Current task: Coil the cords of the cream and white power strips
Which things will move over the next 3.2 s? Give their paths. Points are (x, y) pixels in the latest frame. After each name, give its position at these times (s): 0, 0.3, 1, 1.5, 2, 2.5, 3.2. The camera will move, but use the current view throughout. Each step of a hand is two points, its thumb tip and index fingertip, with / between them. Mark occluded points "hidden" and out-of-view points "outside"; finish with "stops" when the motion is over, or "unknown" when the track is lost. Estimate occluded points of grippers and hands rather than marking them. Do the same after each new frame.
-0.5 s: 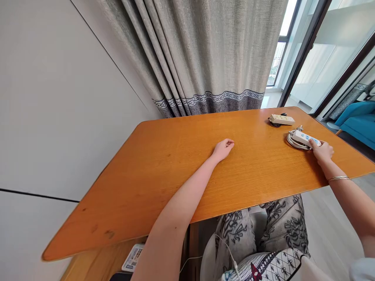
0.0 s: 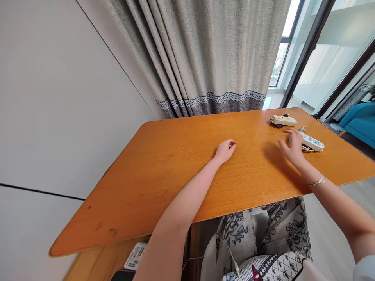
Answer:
right hand: (279, 140)/(281, 132) (237, 150)/(237, 140) (236, 153)/(237, 143) stops

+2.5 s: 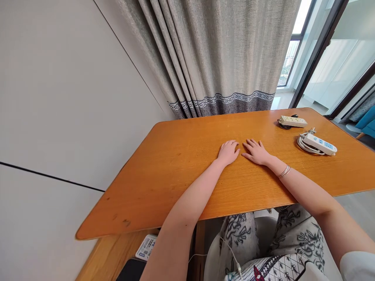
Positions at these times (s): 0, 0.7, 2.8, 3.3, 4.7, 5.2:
white power strip with blue sockets and white cord: (321, 144) (321, 144) (295, 146) (270, 137) (325, 136) (328, 139)
left hand: (238, 149)/(238, 144) (238, 149)/(239, 144) (248, 149)/(253, 146) (257, 170)/(253, 158) (146, 123)/(156, 126) (148, 139)/(138, 133)

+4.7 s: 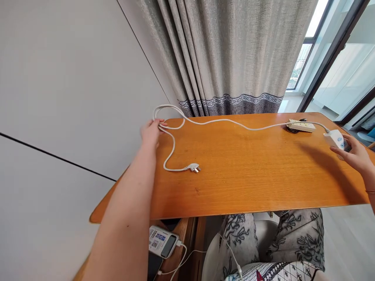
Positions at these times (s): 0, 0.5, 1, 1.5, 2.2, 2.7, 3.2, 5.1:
white power strip with blue sockets and white cord: (336, 140) (339, 144) (333, 147) (340, 145) (345, 144) stops
cream power strip with black cord: (302, 126) (302, 126) (302, 126) (302, 126) (294, 123) (264, 102) (300, 99) (358, 150)
left hand: (158, 119)/(167, 121) (159, 133)/(150, 127) (225, 140)/(225, 136) (219, 141)/(216, 149) (221, 145)/(225, 144) (249, 135)/(253, 126) unknown
right hand: (327, 147)/(333, 137) (332, 152)/(339, 143) (330, 154)/(333, 144) (345, 144)/(340, 147) (295, 128)/(292, 120) (259, 113)/(261, 92) (290, 111)/(299, 84) (360, 154)/(354, 146)

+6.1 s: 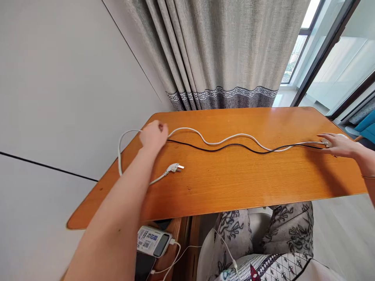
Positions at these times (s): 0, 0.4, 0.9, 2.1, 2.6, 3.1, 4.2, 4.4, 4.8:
white power strip with blue sockets and white cord: (336, 139) (336, 139) (328, 138) (248, 142) (239, 141) hidden hidden hidden hidden
cream power strip with black cord: (347, 150) (352, 149) (344, 148) (253, 160) (241, 160) (235, 129) (223, 128) (222, 129) (244, 145)
right hand: (318, 148)/(315, 137) (249, 154)/(245, 132) (247, 107)/(252, 112) outside (327, 66)/(330, 62) (286, 116)/(287, 118) (275, 124)/(273, 116) (262, 144)/(257, 144) (236, 113)/(233, 116)

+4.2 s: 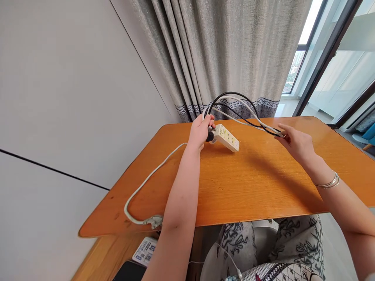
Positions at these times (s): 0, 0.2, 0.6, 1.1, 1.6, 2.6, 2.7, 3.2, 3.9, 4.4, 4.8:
white power strip with blue sockets and white cord: hidden hidden hidden hidden hidden hidden hidden hidden hidden (244, 161) (242, 170)
cream power strip with black cord: (227, 138) (226, 139) (247, 155) (252, 162) (246, 162) (253, 166) (255, 166) (259, 171) (250, 162) (256, 163) (255, 176)
left hand: (210, 113)/(211, 119) (216, 117)/(218, 121) (217, 120)/(243, 141) (248, 146)/(245, 143) (239, 141)/(237, 140) (248, 144)/(247, 142) (249, 144)/(248, 142) (252, 146)/(246, 149) (244, 129)/(241, 132) (248, 154)/(253, 123) (238, 130)/(253, 129)
right hand: (277, 135)/(275, 127) (265, 155)/(260, 154) (239, 128)/(236, 130) (247, 113)/(248, 112) (243, 139)/(242, 131) (246, 132)/(248, 127) (246, 133)/(248, 127) (248, 140)/(242, 127) (248, 127)/(247, 128) (260, 119)/(259, 119) (268, 130)/(272, 123)

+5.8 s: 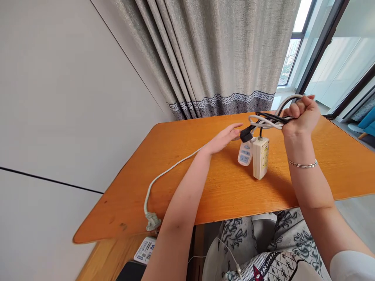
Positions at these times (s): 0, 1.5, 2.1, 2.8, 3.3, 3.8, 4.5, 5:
white power strip with blue sockets and white cord: (246, 151) hidden (248, 159) (253, 150) hidden hidden (160, 153) (156, 155)
cream power strip with black cord: (261, 158) (257, 166) (262, 162) (265, 158) (253, 149) (243, 149) (171, 153) (167, 157)
left hand: (242, 133)/(245, 128) (244, 131)/(244, 127) (255, 153)/(250, 120) (247, 143)/(251, 126) unknown
right hand: (304, 93)/(297, 100) (269, 113)/(262, 102) (282, 94)/(277, 88) (290, 89)/(287, 87) (300, 87)/(289, 92) (290, 91)/(278, 102) (235, 137)/(236, 137) (232, 141)/(234, 140)

